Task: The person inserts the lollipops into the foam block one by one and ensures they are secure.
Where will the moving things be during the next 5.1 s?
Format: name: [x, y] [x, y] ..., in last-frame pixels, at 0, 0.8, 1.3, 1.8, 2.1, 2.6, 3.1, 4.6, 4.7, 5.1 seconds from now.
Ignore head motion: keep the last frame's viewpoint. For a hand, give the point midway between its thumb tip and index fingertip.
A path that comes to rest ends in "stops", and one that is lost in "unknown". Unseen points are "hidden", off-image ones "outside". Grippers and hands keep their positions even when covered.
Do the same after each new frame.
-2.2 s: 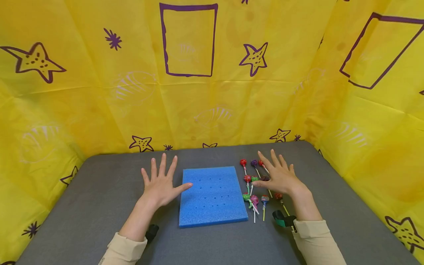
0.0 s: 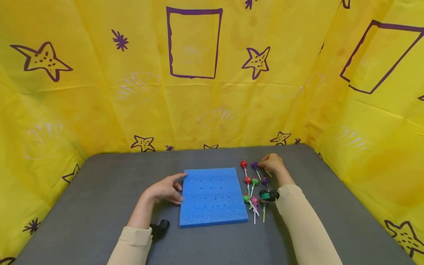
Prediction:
red lollipop: [262, 165] [262, 162] [259, 156] [250, 149] [243, 148] [234, 149] [224, 152] [204, 164] stops
right hand: [259, 165] [260, 161] [256, 154] [248, 148] [241, 147] [231, 148] [222, 153] [200, 164] stops

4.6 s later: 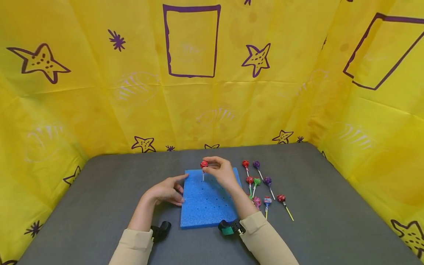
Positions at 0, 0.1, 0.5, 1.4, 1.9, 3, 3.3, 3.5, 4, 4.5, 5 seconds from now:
right hand: [201, 165] [200, 166] [200, 167] [198, 169] [198, 170] [201, 168] [201, 167] [201, 167] [210, 160] [225, 156] [240, 154]

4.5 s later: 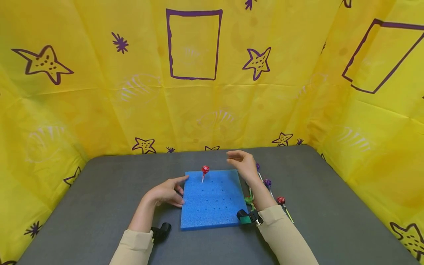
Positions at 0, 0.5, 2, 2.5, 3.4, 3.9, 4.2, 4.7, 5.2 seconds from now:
purple lollipop: [257, 167] hidden [256, 167] [257, 167] [257, 167] [257, 167] [258, 164] [256, 161] [250, 154]
right hand: [225, 157] [240, 155] [255, 163] [255, 165] [255, 166] [255, 166] [256, 163] [253, 161] [248, 154]

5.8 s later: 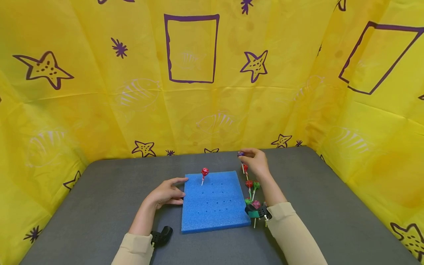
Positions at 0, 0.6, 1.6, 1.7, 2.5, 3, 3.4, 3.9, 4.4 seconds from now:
purple lollipop: [240, 154] [232, 156] [219, 163] [218, 164] [214, 167] [214, 168] [213, 169] stops
right hand: [239, 154] [229, 157] [215, 164] [214, 164] [211, 168] [210, 168] [209, 170] stops

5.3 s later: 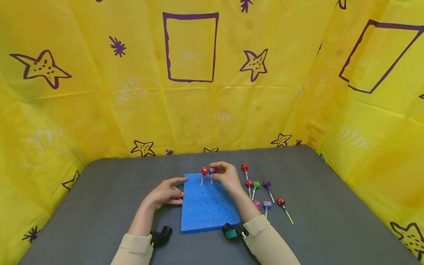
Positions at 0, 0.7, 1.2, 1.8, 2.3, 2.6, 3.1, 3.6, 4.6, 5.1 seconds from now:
right hand: [208, 172] [211, 166] [223, 159] [239, 155] [244, 160] [244, 163] [243, 165] [242, 166] [244, 163] [244, 160]

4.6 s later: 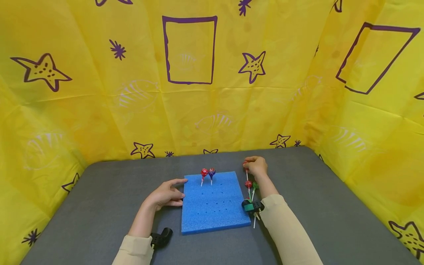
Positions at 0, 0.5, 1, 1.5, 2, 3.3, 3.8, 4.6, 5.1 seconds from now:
red lollipop: [246, 165] [246, 162] [244, 159] [237, 160] [232, 163] [223, 169] [222, 170] stops
right hand: [243, 163] [243, 161] [240, 158] [233, 160] [228, 162] [219, 168] [218, 170] stops

